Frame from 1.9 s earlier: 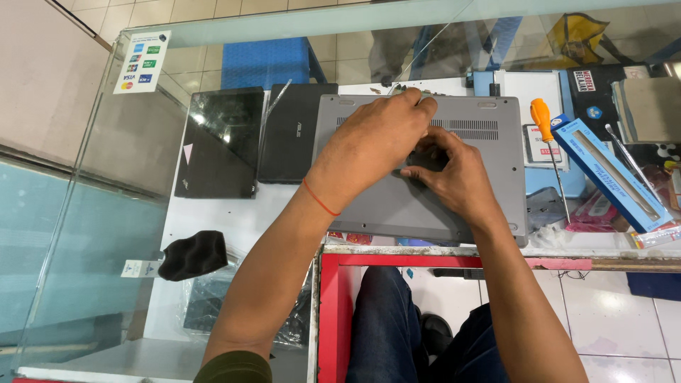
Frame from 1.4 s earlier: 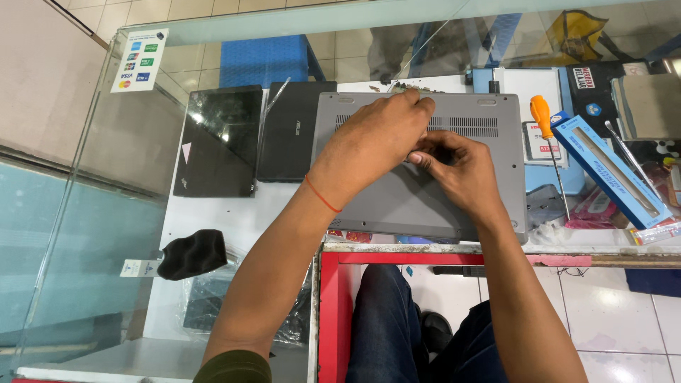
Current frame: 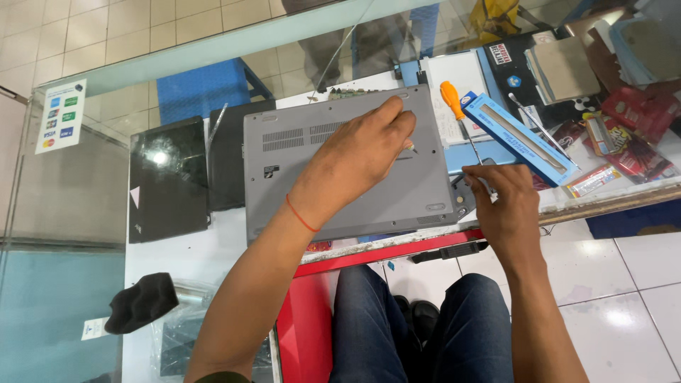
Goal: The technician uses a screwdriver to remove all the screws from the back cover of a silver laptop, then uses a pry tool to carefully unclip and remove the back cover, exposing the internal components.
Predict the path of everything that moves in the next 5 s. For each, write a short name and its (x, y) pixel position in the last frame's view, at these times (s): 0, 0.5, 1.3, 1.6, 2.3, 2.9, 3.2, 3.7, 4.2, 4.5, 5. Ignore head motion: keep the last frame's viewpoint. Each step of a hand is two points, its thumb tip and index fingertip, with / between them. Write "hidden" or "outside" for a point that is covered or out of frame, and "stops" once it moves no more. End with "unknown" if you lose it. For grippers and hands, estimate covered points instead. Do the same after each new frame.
left hand: (404, 141)/(396, 140) (426, 128)/(432, 120) (424, 149)/(447, 132) (430, 137)/(442, 128) (456, 117)/(452, 114) (459, 114)/(459, 109) (442, 125)/(453, 125) (458, 119)/(450, 116) (430, 116)/(448, 118) (431, 118)/(449, 115) (443, 130)/(458, 121)
right hand: (470, 178)/(464, 172) (461, 180)/(456, 178) (433, 156)/(440, 146) (430, 144)/(434, 142) (447, 148)/(440, 151) (442, 151)/(440, 133) (445, 150)/(439, 138) (432, 147)/(442, 140) (433, 143)/(444, 136) (431, 145)/(445, 133) (437, 147)/(443, 135)

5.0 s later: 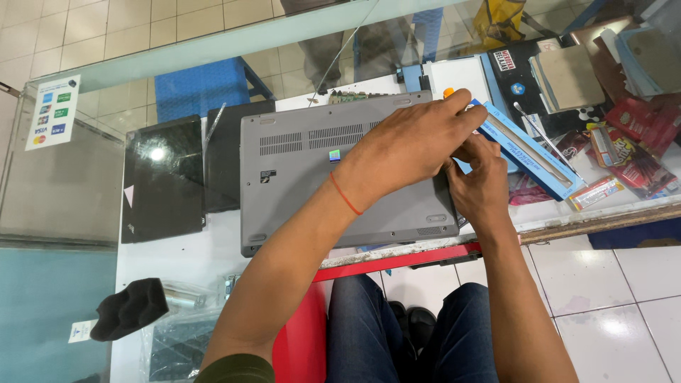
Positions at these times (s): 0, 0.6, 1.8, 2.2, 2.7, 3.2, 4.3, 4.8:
neon green screwdriver: hidden (435, 150) (396, 82) (408, 74) (416, 43) (429, 36) hidden hidden
left hand: (447, 139)/(463, 131) (457, 116)/(444, 118) (401, 70)/(392, 70) (416, 76)/(411, 62) (432, 52)/(425, 30) (440, 40)/(443, 25) (419, 80)/(421, 62) (426, 52)/(442, 34)
right hand: (440, 155)/(446, 143) (425, 162)/(435, 153) (468, 170)/(461, 162) (413, 101)/(419, 75) (412, 99)/(413, 89) (414, 97)/(419, 87) (414, 95)/(418, 94) (423, 97)/(423, 90)

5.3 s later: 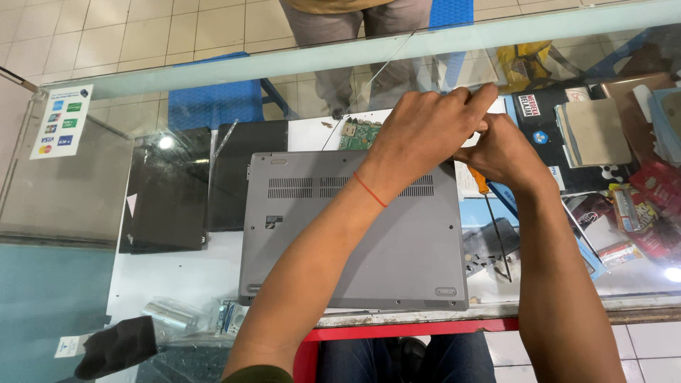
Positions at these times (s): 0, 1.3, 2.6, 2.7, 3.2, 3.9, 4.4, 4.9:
neon green screwdriver: hidden hidden (462, 95) (463, 90) (463, 81) (349, 110) (348, 122) hidden
left hand: (479, 124)/(479, 99) (476, 114)/(460, 113) (461, 98)/(466, 96) (466, 91)/(469, 90) (467, 87)/(472, 87) (337, 112)/(352, 104) (338, 123)/(344, 124) (347, 139)/(346, 135)
right hand: (452, 155)/(462, 141) (456, 146)/(461, 149) (444, 152)/(447, 149) (450, 147)/(449, 144) (499, 254)/(490, 246) (395, 170)/(395, 153) (345, 152)/(355, 157) (349, 154)/(362, 154)

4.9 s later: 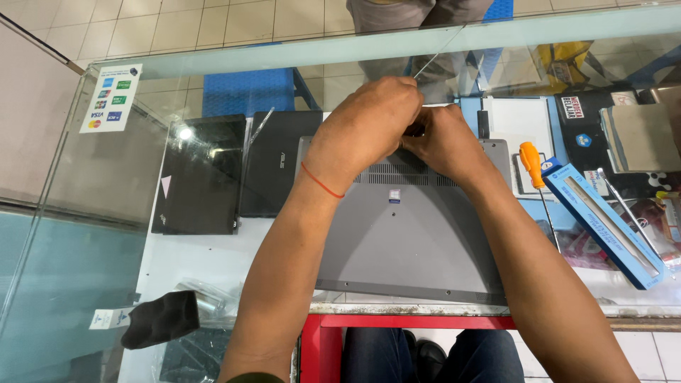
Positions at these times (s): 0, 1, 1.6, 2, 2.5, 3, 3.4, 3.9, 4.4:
left hand: (399, 126)/(400, 121) (384, 118)/(402, 120) (381, 119)/(401, 119) (388, 112)/(409, 110) (384, 106)/(397, 114) (388, 124)/(411, 115) (388, 124)/(406, 117) (386, 105)/(394, 107) (407, 95)/(388, 90)
right hand: (396, 143)/(409, 143) (414, 136)/(425, 147) (410, 139)/(428, 147) (408, 140)/(427, 148) (396, 144)/(417, 141) (407, 136)/(404, 135) (408, 138)/(398, 137) (397, 141)/(392, 129) (403, 140)/(399, 144)

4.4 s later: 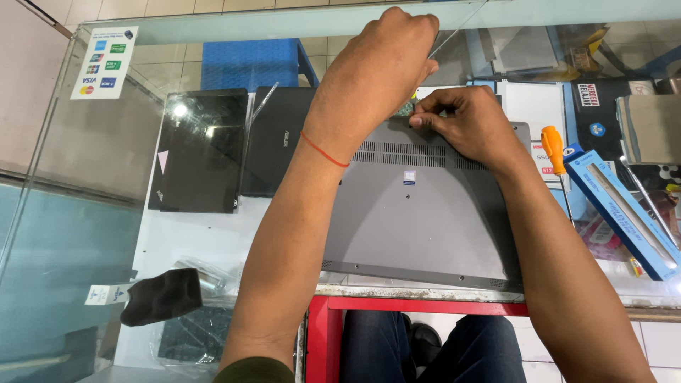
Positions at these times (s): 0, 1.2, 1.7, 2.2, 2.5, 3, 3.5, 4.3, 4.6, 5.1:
neon green screwdriver: (415, 91) (322, 58) (306, 91) hidden hidden hidden hidden hidden hidden hidden
left hand: (429, 68)/(410, 60) (320, 38)/(318, 36) (277, 67)/(288, 46) (307, 75)/(313, 63) (325, 67)/(326, 64) (313, 85)/(323, 77) (313, 65)/(323, 61) (310, 67)/(318, 59) (309, 67)/(321, 60) (316, 67)/(318, 60)
right hand: (419, 117)/(415, 122) (582, 215)/(569, 207) (324, 116)/(326, 91) (324, 107)/(330, 113) (329, 109)/(336, 113) (324, 109)/(331, 120) (325, 108)/(324, 112) (322, 112)/(324, 101) (331, 108)/(319, 105) (322, 109)/(319, 98)

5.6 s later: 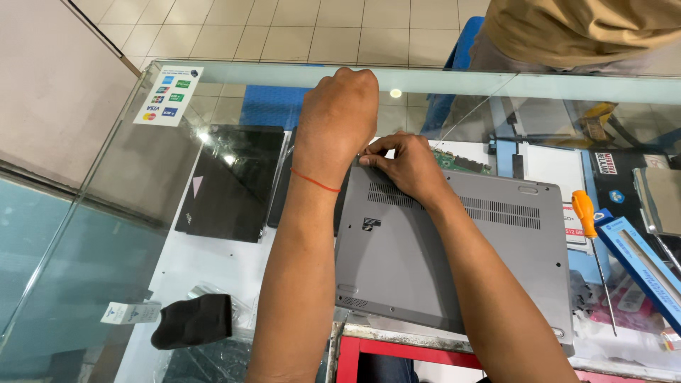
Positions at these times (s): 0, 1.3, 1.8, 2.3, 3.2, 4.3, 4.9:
neon green screwdriver: hidden hidden (586, 269) hidden hidden (650, 335) (650, 335)
thin metal pry tool: (671, 259) (671, 259) (671, 259) (647, 250) outside (473, 348) (456, 297)
left hand: (344, 108)/(357, 107) (526, 247)/(509, 247) (577, 277)/(553, 272) (652, 323)/(612, 317) (627, 320)/(610, 335) (486, 323)/(497, 312) (462, 264)/(471, 245)
right hand: (362, 158)/(361, 155) (593, 302)/(591, 295) outside (670, 274)/(664, 273) outside outside (454, 326)/(460, 341)

